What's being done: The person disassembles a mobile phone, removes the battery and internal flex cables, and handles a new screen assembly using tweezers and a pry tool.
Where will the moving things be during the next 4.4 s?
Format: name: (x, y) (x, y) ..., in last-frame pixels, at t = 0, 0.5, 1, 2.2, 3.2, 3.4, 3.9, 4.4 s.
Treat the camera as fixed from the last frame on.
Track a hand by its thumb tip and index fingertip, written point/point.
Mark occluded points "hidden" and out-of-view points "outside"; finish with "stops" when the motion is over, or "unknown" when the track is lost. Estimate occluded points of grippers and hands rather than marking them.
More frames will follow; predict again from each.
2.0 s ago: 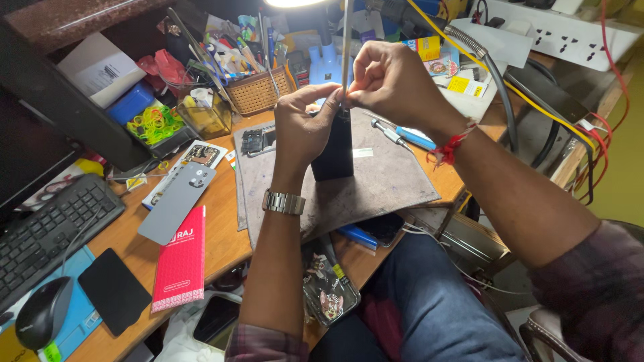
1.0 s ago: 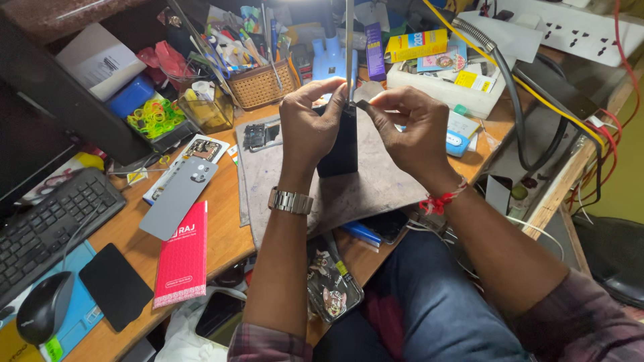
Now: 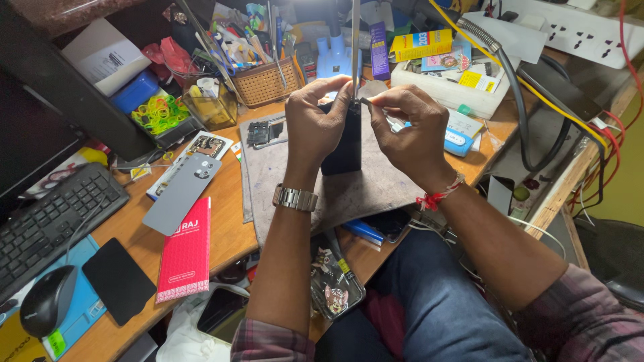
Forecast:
slim metal pry knife: (355, 48) (355, 47) (360, 44) (385, 43) (392, 47) (400, 46) (398, 147) (398, 147)
left hand: (353, 84)/(351, 77) (353, 85)/(349, 78) (352, 89)/(349, 82) (355, 95)/(353, 94) (350, 101)/(352, 94) (351, 102)/(354, 96) (347, 103)/(347, 97) (383, 141)/(300, 112)
right hand: (371, 105)/(374, 98) (368, 108)/(371, 102) (367, 100)/(366, 98) (356, 96)/(355, 88) (364, 94)/(363, 87) (374, 84)/(369, 80) (396, 119)/(399, 105) (367, 113)/(370, 104)

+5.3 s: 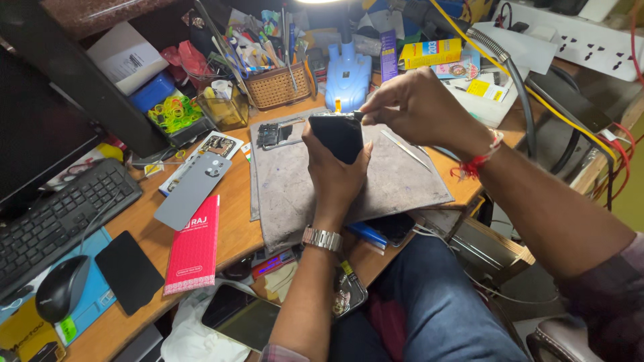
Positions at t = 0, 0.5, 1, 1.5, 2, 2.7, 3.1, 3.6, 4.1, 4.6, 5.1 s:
black smartphone: (338, 137) (334, 143) (330, 149) (329, 152) (330, 153) (331, 157) (331, 160) (333, 159) (330, 164) (326, 164) (312, 164)
small razor blade: (360, 115) (344, 107) (330, 114) (328, 117) (329, 121) hidden hidden hidden hidden (374, 124) (383, 177)
left hand: (370, 145)/(315, 119) (338, 127)/(327, 120) (322, 122)/(320, 122) (317, 123)/(319, 123) (319, 129)/(319, 126) (317, 130)/(312, 125) (315, 127)/(305, 120) (317, 128)/(304, 121) (314, 121)/(305, 127) (308, 120)/(296, 131) (279, 123)/(288, 146)
right hand: (366, 117)/(361, 112) (350, 114)/(351, 105) (335, 119)/(337, 112) (335, 122)/(335, 118) (335, 124)/(335, 119) (333, 128)/(333, 127) (331, 133)/(332, 130) (334, 135)/(332, 130) (325, 141)/(332, 137) (388, 138)/(378, 131) (256, 290)/(247, 279)

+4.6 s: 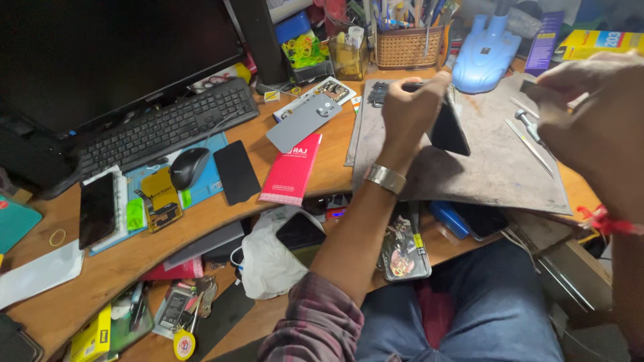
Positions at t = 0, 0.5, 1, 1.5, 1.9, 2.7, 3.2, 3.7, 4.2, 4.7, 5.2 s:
black smartphone: (447, 125) (433, 120) (431, 122) (444, 121) (450, 124) (470, 113) (471, 117) (471, 117) (471, 122) stops
small razor blade: (530, 88) (512, 152) stops
black screen protector sheet: (236, 173) (236, 173) (236, 173) (246, 184) (369, 251) (569, 23) (545, 23) (556, 20) (533, 32) (535, 44) (529, 53)
left hand: (449, 71)/(427, 83) (415, 68)/(415, 95) (418, 68)/(413, 98) (431, 67)/(429, 93) (443, 70)/(437, 93) (484, 49)/(475, 66) (496, 44)/(471, 67) (496, 48)/(456, 73) (504, 49)/(461, 77) (506, 50)/(463, 78) (505, 50)/(470, 78)
right hand: (540, 109)/(531, 99) (338, 219)/(332, 209) (278, 230)/(270, 186) (254, 218)/(243, 203) (375, 271)/(371, 261) (511, 66)/(511, 69) (499, 73)/(511, 73) (500, 70)/(510, 65) (498, 78)/(510, 81) (501, 96)/(509, 94) (495, 106)/(505, 108)

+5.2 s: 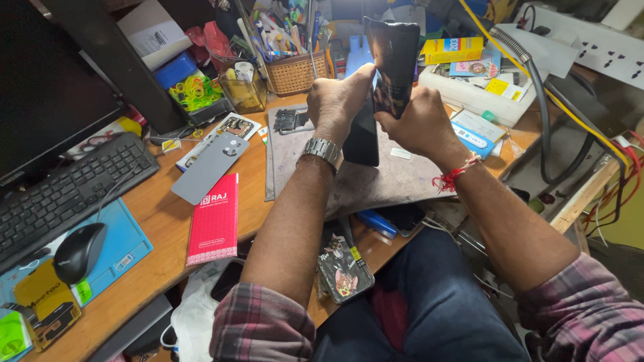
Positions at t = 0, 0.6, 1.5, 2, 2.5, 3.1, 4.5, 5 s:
black smartphone: (361, 134) (360, 131) (341, 120) (325, 122) (324, 118) (321, 117) (316, 117) (311, 119)
black screen protector sheet: (392, 66) (390, 103) (391, 108) (352, 88) (354, 94) (348, 98) (344, 99) (340, 105)
left hand: (373, 66)/(354, 93) (366, 64)/(351, 94) (323, 66)/(326, 80) (290, 79)/(297, 93) (326, 120)/(283, 89) (333, 131)/(283, 96) (336, 140)/(294, 119) (337, 133)/(296, 120)
right hand: (379, 115)/(387, 115) (379, 143)/(387, 140) (376, 151)/(382, 148) (360, 133)/(363, 130) (358, 139)/(359, 132) (353, 142)/(354, 135) (351, 145)/(351, 138) (349, 147)/(350, 141)

